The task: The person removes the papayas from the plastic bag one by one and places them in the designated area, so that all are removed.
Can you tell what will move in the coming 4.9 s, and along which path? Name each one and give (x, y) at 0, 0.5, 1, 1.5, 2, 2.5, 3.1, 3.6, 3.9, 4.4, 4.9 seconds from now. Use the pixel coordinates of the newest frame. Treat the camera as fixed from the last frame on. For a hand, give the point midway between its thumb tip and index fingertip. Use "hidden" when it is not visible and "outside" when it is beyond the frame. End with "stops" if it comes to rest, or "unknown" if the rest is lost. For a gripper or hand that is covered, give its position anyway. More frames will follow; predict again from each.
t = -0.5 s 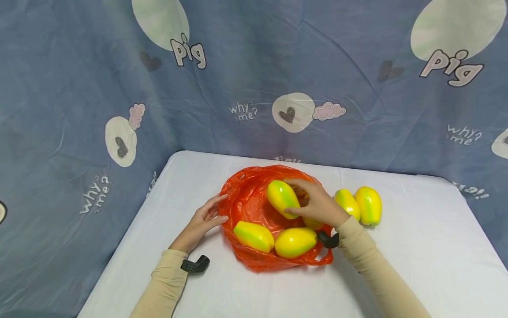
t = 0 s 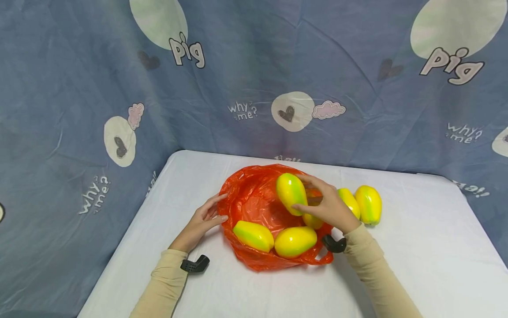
yellow-green papaya: (291, 193) (303, 192) (314, 191) (332, 185) (350, 186) (369, 187) (382, 192) (395, 195) (397, 198) (395, 203) (394, 206)
right hand: (286, 191) (298, 190) (310, 189) (329, 184) (347, 186) (367, 188) (379, 192) (394, 193) (395, 196) (391, 200) (389, 201)

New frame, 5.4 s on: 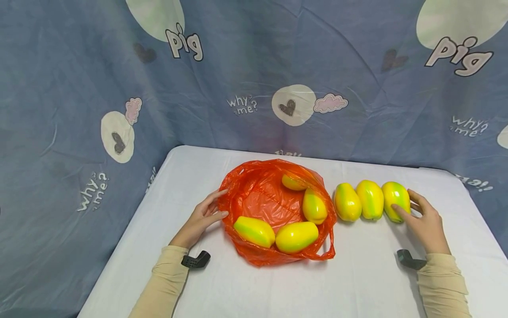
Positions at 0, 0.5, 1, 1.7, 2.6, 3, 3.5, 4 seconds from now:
right hand: (392, 196) (392, 196) (395, 194) (380, 189) (310, 214) (291, 222) (280, 237) (281, 241)

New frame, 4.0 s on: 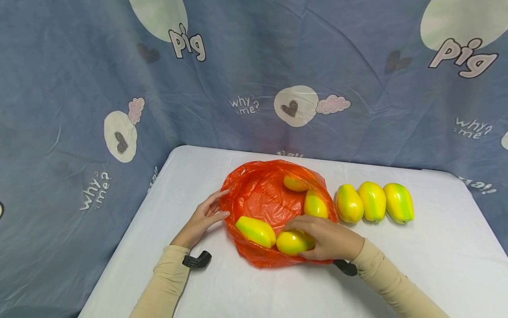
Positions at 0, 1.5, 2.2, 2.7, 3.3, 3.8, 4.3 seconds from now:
yellow-green papaya: (297, 241) (302, 232) (322, 215) (340, 207) (376, 196) (407, 192) (426, 194)
right hand: (283, 242) (289, 231) (313, 214) (332, 205) (372, 192) (404, 186) (422, 189)

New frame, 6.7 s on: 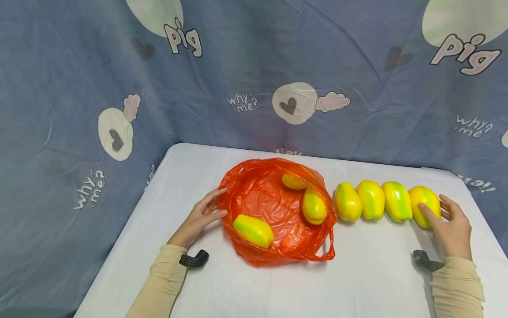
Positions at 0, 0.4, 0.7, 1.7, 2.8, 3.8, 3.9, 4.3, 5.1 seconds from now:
right hand: (423, 199) (425, 197) (431, 194) (379, 181) (308, 194) (262, 213) (257, 217) (246, 228) (242, 232)

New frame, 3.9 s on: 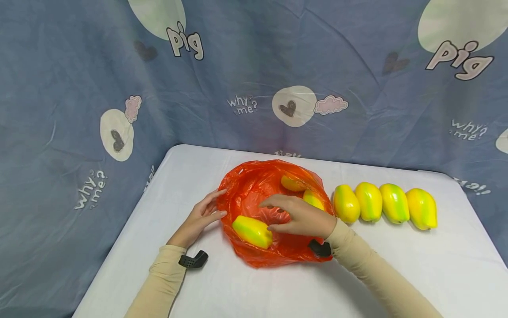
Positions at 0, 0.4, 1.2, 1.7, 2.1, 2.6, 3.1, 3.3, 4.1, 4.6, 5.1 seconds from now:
yellow-green papaya: (253, 231) (253, 231) (252, 231) (254, 226) (263, 217) (282, 211) (302, 210) (313, 214) (342, 234) (352, 241) (355, 246)
right hand: (256, 218) (245, 229) (241, 233) (244, 228) (255, 219) (275, 213) (298, 213) (308, 215) (337, 233) (347, 240) (350, 243)

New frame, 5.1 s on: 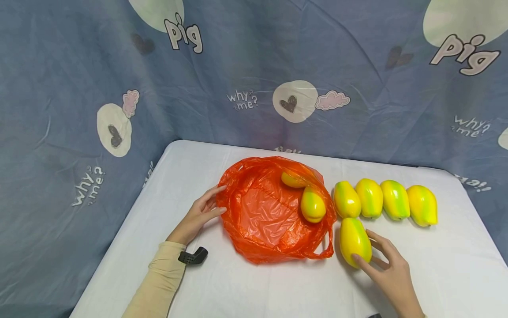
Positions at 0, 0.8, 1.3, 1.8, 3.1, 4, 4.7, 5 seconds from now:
right hand: (350, 240) (350, 239) (351, 239) (352, 240) (369, 229) (313, 205) (297, 203) (298, 201)

